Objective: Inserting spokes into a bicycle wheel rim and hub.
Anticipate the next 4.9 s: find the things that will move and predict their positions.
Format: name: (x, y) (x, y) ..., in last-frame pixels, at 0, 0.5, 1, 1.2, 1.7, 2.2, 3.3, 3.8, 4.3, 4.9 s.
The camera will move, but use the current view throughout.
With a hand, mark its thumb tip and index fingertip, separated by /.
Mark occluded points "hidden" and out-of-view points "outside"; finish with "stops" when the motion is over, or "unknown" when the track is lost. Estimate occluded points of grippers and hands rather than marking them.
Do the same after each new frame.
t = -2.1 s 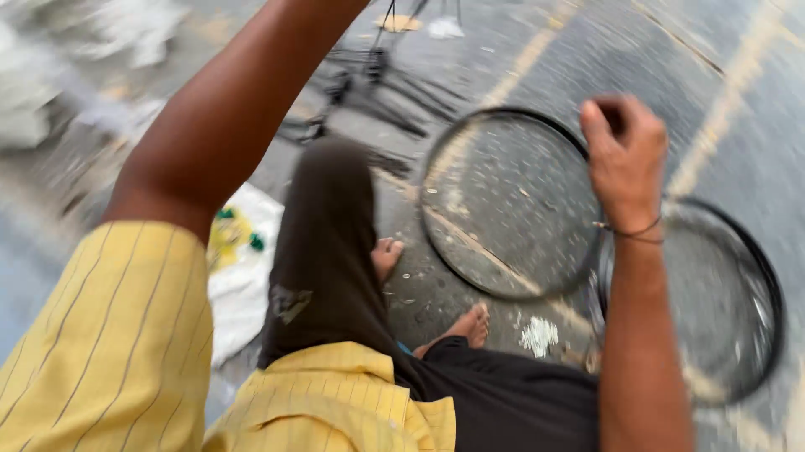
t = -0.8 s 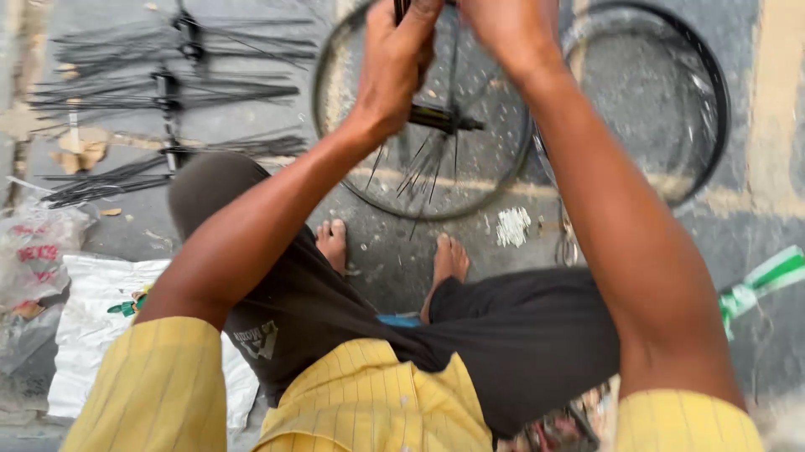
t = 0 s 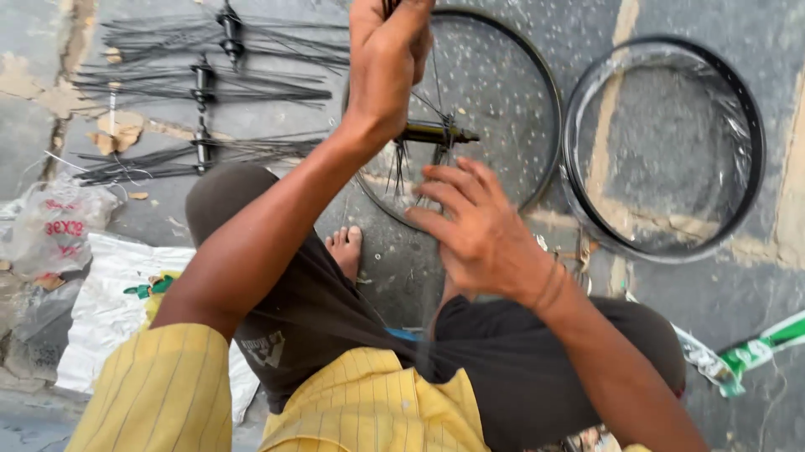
black wheel hub with spokes: (428, 132) (427, 125) (434, 126) (433, 126) (445, 149) (445, 155) (422, 139) (399, 135) (400, 133) (380, 129)
left hand: outside/(408, 44) outside/(393, 42) outside/(390, 41) outside/(413, 58) (473, 48)/(477, 75) (472, 55)/(476, 89) (452, 41)/(468, 52) (391, 13)/(418, 44) (388, 21)/(416, 32) (370, 16)/(384, 38)
right hand: (459, 221)/(422, 197) (514, 113)/(496, 103) (504, 132)/(498, 118) (439, 180)/(441, 163) (457, 97)/(458, 92) (488, 93)/(496, 119) (488, 110)/(480, 96) (485, 107)/(480, 87) (422, 90)/(417, 81) (407, 91)/(402, 86)

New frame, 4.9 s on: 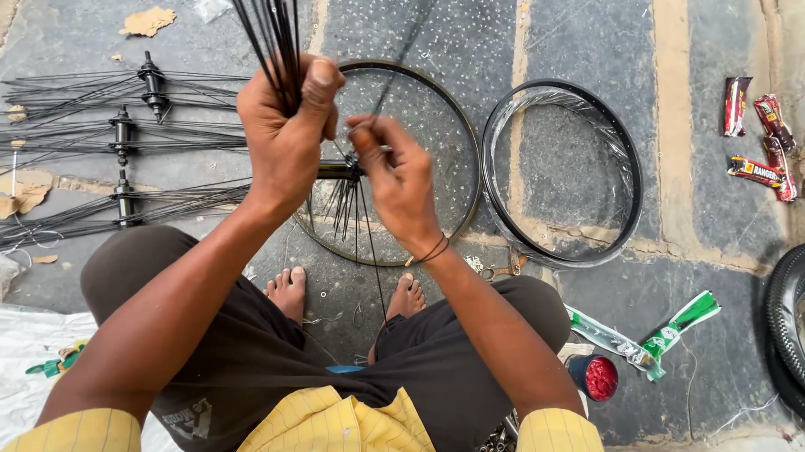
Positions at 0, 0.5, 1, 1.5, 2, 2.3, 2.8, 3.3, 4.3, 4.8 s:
black wheel hub with spokes: (335, 169) (325, 167) (358, 184) (363, 197) (358, 194) (348, 197) (343, 179) (367, 187) (529, 187) (463, 192)
black bicycle wheel rim: (381, 163) (381, 163) (381, 163) (381, 163) (381, 163) (381, 163) (381, 163) (381, 163) (374, 159) (371, 68)
left hand: (322, 74)/(335, 90) (342, 89)/(359, 105) (375, 71)/(385, 66) (371, 79)/(391, 124) (407, 95)/(420, 81) (398, 96)/(416, 94) (354, 58)/(361, 92) (408, 69)/(390, 76) (293, 201)/(282, 209) (389, 41)/(366, 37)
right hand: (358, 135)/(353, 130) (343, 134)/(331, 128) (381, 139)/(373, 156) (434, 115)/(411, 155) (392, 131)/(374, 144) (386, 141)/(374, 150) (379, 142)/(360, 146) (438, 105)/(414, 140) (664, 158)/(607, 181) (540, 128)/(509, 157)

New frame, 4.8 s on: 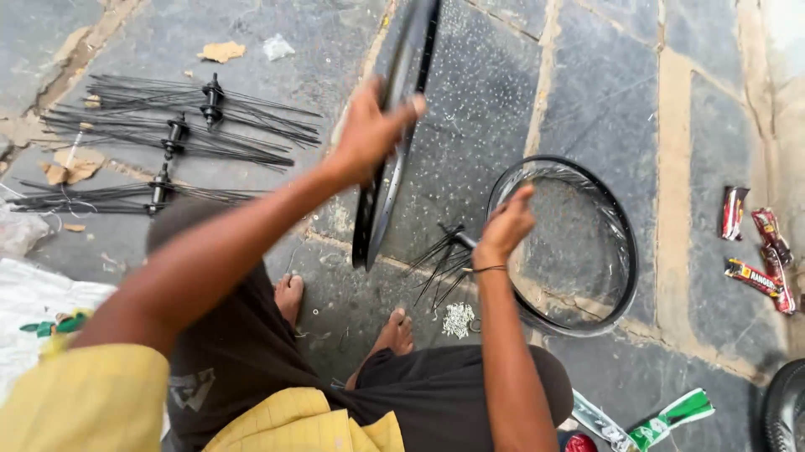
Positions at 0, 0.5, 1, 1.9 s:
black wheel hub with spokes: (465, 241) (430, 263) (420, 277) (420, 277)
black bicycle wheel rim: (396, 126) (419, 153) (422, 193) (421, 202)
left hand: (418, 106)/(397, 101) (451, 170)/(428, 169) (461, 181)/(431, 137) (455, 207)/(439, 205)
right hand: (537, 191)/(509, 214) (492, 207)/(469, 234) (458, 212)/(442, 242) (444, 220)/(434, 246)

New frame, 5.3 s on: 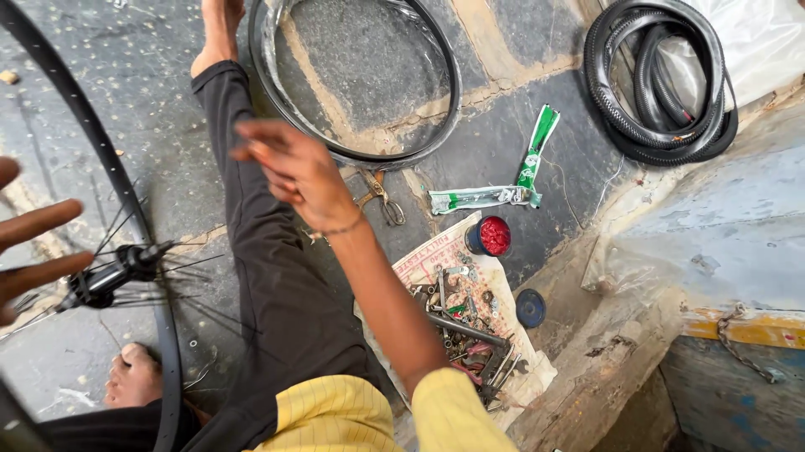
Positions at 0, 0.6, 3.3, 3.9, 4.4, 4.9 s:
black wheel hub with spokes: (116, 275) hidden hidden (59, 256) (85, 244) hidden
black bicycle wheel rim: (50, 239) (80, 309) (253, 213) (31, 279) (30, 249) (95, 231)
left hand: (0, 230)/(13, 186) (100, 239)/(140, 224) (283, 157)/(313, 163) (29, 217)/(66, 178) (41, 213)/(66, 179) (139, 180)/(157, 156)
right hand: (260, 147)/(242, 130) outside (212, 4)/(231, 16) (336, 246)/(338, 237) (341, 235)/(342, 233) (68, 91)/(64, 81)

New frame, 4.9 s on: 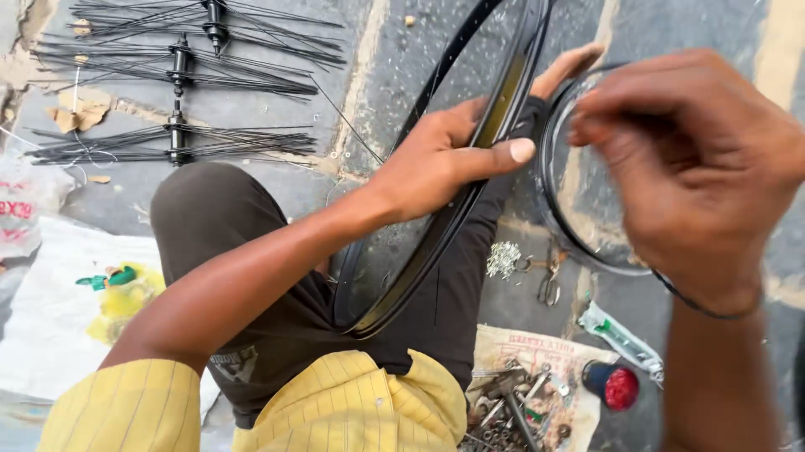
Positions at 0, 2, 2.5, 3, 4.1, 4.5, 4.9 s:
black bicycle wheel rim: (443, 157) (475, 175) (449, 176) (386, 156) (398, 153) (403, 154) (399, 147)
left hand: (525, 153)/(523, 131) (592, 139)/(596, 145) (570, 174)/(523, 189) (503, 142)/(470, 170) (519, 143)/(481, 172) (520, 146)/(483, 171) (517, 136)/(489, 156)

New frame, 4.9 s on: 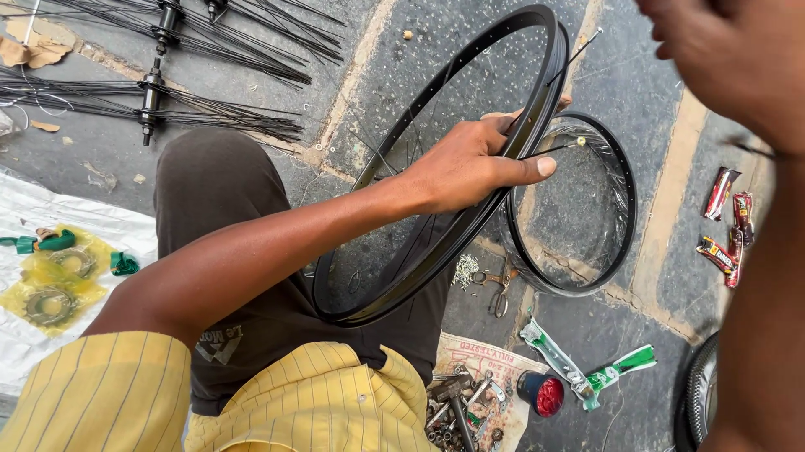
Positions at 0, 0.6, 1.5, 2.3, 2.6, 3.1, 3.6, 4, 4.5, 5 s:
black wheel hub with spokes: hidden (448, 206) hidden (444, 156) (500, 155) hidden hidden hidden (454, 174) (446, 174)
black bicycle wheel rim: (440, 166) (460, 171) (453, 160) (452, 193) (457, 181) (457, 174) (460, 159) (469, 140) (453, 138) (437, 147)
small silver spoke nipple: (599, 31) (572, 51) (536, 78) hidden hidden hidden hidden (526, 54) (511, 39) (522, 48)
left hand: (548, 170)/(513, 183) (568, 158)/(537, 172) (471, 214)/(466, 126) (495, 191)/(485, 148) (501, 182)/(495, 138) (488, 202)/(487, 142) (477, 205)/(471, 144) (458, 213)/(453, 156) (460, 198)/(439, 158) (465, 194)/(449, 163)
right hand: (640, 4)/(640, 22) (596, 186)/(594, 183) (415, 224)/(420, 214) (415, 173)/(428, 171) (433, 182)/(438, 174) (448, 175)/(446, 158) (429, 174)/(429, 163) (409, 166)/(407, 155) (472, 253)/(477, 253) (459, 277)/(465, 275)

